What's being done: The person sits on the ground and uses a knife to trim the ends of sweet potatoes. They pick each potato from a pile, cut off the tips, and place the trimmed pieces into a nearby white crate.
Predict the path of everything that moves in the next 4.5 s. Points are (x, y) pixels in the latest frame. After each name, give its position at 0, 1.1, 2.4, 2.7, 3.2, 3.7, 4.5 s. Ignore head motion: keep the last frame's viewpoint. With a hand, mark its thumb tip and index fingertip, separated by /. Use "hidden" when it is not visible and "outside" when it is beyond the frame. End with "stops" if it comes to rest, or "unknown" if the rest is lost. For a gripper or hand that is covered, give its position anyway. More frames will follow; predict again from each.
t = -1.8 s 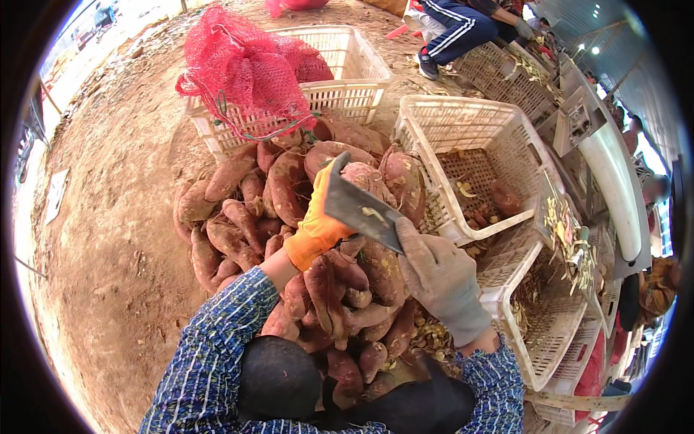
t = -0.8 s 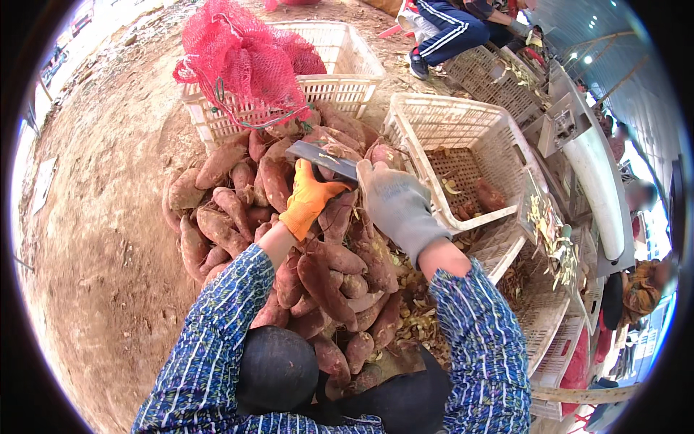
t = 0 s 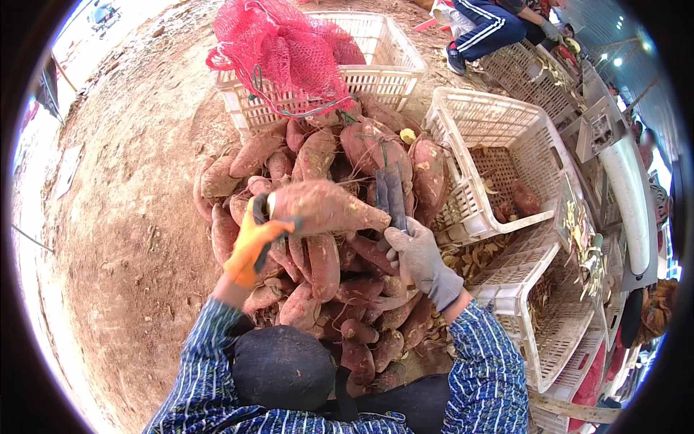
steel cleaver with wooden handle: (390, 199) (366, 165) (465, 221) (439, 226) (463, 182) (538, 208) (537, 218)
tapered sweet potato: (325, 208) (316, 182) (511, 194) stops
slender sweet potato: hidden hidden (404, 215) (400, 215) (379, 157) (449, 107) (489, 168)
large long sweet potato: (414, 259) (414, 259) (414, 259) (414, 259) (414, 259) (414, 259) (427, 270)
left hand: (289, 224)/(280, 193) (328, 188)/(319, 165) (410, 251)/(417, 212) (404, 246)/(405, 202) (343, 133)/(351, 129) (457, 111)/(473, 101) (408, 279)/(442, 251)
right hand: (390, 228)/(386, 228) (358, 187)/(354, 183) (467, 255)/(472, 241) (446, 238)/(452, 224) (439, 236)/(449, 214) (515, 234)/(506, 228) (516, 254)/(511, 247)

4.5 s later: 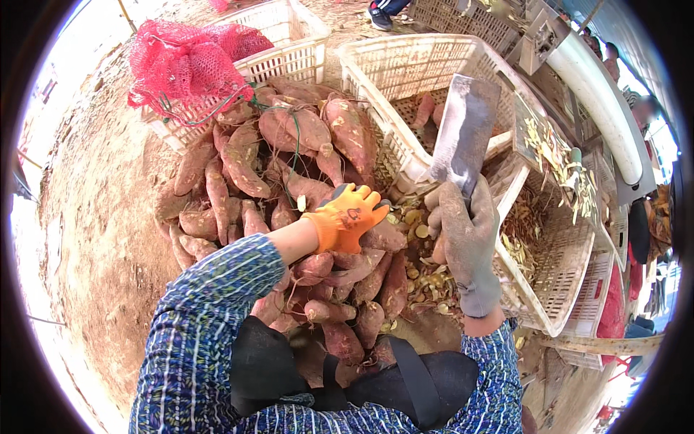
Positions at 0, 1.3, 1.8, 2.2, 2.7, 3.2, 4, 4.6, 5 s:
steel cleaver with wooden handle: (464, 136) (348, 191) (329, 187) (300, 136) (389, 153) (495, 146) (329, 163) (340, 146) (352, 177)
large long sweet potato: (369, 230) (259, 206) (227, 203) (248, 222) (266, 193) (425, 143) stops
pinkish sweet potato: (309, 130) (309, 130) (309, 130) (309, 130) (309, 130) (306, 133) (297, 183) (325, 185) (334, 218)
left hand: (355, 245)/(384, 205) (225, 207)/(223, 182) (273, 232)/(286, 181) (255, 205)/(249, 171) (259, 149)/(273, 132) (300, 151)/(317, 117) (313, 199)/(298, 173) (321, 227)/(310, 174) (320, 259)/(317, 196)
right hand: (449, 184)/(443, 179) (355, 230)/(354, 224) (335, 220)/(335, 213) (319, 184)/(317, 147) (389, 187)/(387, 187) (481, 174)/(474, 179) (351, 203)/(353, 192) (343, 192)/(339, 195) (361, 221)/(365, 215)

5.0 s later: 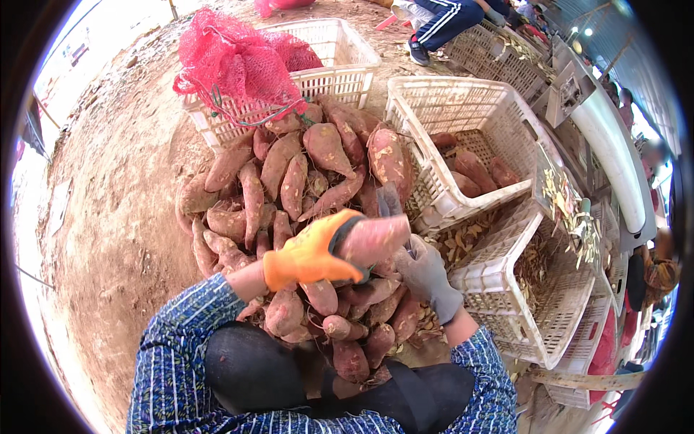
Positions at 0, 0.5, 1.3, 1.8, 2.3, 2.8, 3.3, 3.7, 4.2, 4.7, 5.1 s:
steel cleaver with wooden handle: (391, 206) (428, 223) (375, 198) (380, 200) (361, 216) (341, 215) (348, 212) (355, 214) (426, 199) (465, 207) (454, 193)
pinkish sweet potato: (371, 241) (478, 168) stops
large round scuffed sweet potato: (389, 161) (386, 152) (314, 226) (313, 229) (320, 219) (279, 216) (303, 227) (315, 211) (389, 125) (455, 143) (455, 143)
left hand: (359, 277)/(362, 219) (410, 168)/(362, 142) (321, 225)/(313, 194) (322, 230)/(314, 193) (300, 220)/(307, 174) (243, 199)/(260, 188) (290, 261)/(292, 198) (312, 240)/(293, 183) (378, 107)/(387, 103) (384, 215)/(394, 198) (334, 182)/(348, 160)
right hand: (395, 247)/(397, 242) (428, 254)/(422, 260) (387, 236)/(388, 208) (381, 239)/(386, 224) (362, 252)/(358, 249) (344, 244)/(344, 248) (356, 239)/(355, 234) (353, 240)/(354, 239) (427, 233)/(422, 235) (462, 238)/(456, 248) (454, 229)/(449, 235)

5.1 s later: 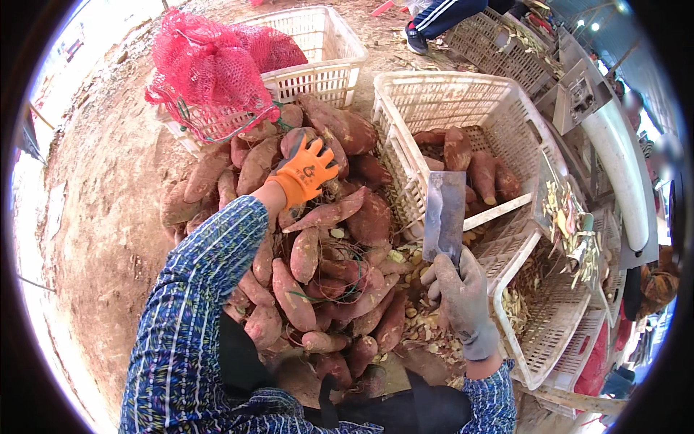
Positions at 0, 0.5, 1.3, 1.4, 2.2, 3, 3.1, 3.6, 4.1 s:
steel cleaver with wooden handle: (445, 216) (367, 178) (304, 260) (307, 259) (317, 210) (346, 179) (355, 176) (381, 215) (363, 212)
plump pointed sweet potato: (307, 150) (304, 198) (290, 251) (292, 250) (265, 242) (292, 220) (305, 211) (372, 179) (491, 180)
long dusty sweet potato: (257, 165) (257, 165) (257, 165) (257, 165) (257, 165) (257, 165) (257, 165) (257, 165) (271, 152)
left hand: (319, 189)/(334, 165) (264, 175)/(275, 177) (293, 273)/(280, 227) (295, 273)/(282, 228) (257, 243)/(245, 200) (281, 247)/(269, 198) (293, 234)/(266, 198) (340, 182)/(336, 164) (292, 163)/(265, 144)
right hand: (441, 258)/(436, 261) (365, 204)/(355, 207) (338, 293)/(332, 264) (346, 292)/(338, 265) (321, 246)/(325, 244) (337, 222)/(339, 225) (335, 228)/(348, 211) (363, 238)/(358, 241) (354, 241)/(349, 246)

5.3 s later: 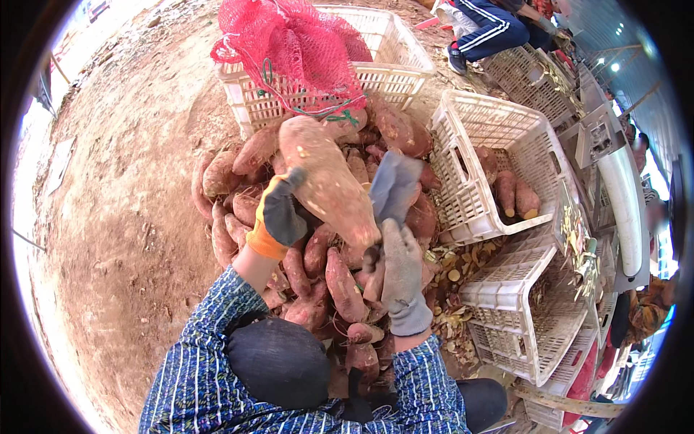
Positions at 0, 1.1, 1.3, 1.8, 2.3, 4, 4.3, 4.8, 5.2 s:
steel cleaver with wooden handle: (394, 189) (397, 205) (393, 188) (375, 171) (363, 156) (444, 228) (441, 220) (385, 205) (375, 203)
long dusty sweet potato: (327, 182) (346, 178) (347, 172) (336, 170) (325, 180) (526, 176) stops
thick brownish sweet potato: (400, 128) (400, 128) (400, 128) (400, 128) (400, 128) (393, 139) (386, 135) (337, 209) (353, 203)
left hand: (297, 172)/(315, 160) (342, 199)/(352, 159) (348, 193)/(351, 154) (357, 174)/(345, 140) (356, 172)/(336, 142) (394, 155)/(385, 121) (389, 160)/(372, 116) (327, 241)/(332, 174) (351, 231)/(342, 171)
right hand: (389, 225)/(375, 233) (391, 233)/(385, 241) (384, 223)/(390, 219) (368, 215)/(381, 195) (370, 201)/(376, 185) (430, 250)/(424, 255) (432, 244)/(426, 248) (382, 233)/(381, 232) (388, 240)/(393, 222)

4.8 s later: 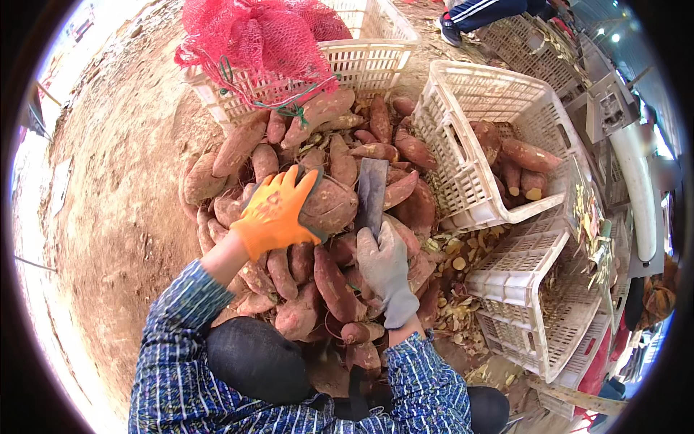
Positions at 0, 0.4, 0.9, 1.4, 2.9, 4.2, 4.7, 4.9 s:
steel cleaver with wooden handle: (371, 196) (358, 196) (371, 170) (381, 208) (468, 201) (403, 207) (413, 213) (384, 215)
thick brownish sweet potato: (321, 204) (338, 196) (345, 189) (341, 223) (485, 90) (492, 154) stops
elongated pale sweet potato: (318, 115) (318, 115) (318, 115) (318, 115) (318, 115) (344, 206) (309, 163) (309, 175)
left hand: (312, 240)/(311, 168) (336, 228)/(323, 163) (350, 218)/(330, 172) (305, 202)/(279, 166) (446, 58)/(462, 64) (326, 231)/(338, 168) (263, 159)/(274, 150) (265, 162)/(285, 154)
right hand: (369, 228)/(369, 226) (376, 237)/(380, 215) (381, 199)/(388, 193) (380, 241)/(381, 239) (462, 217)/(450, 216) (397, 224)/(396, 219) (381, 243)/(388, 234) (379, 230)/(370, 231)

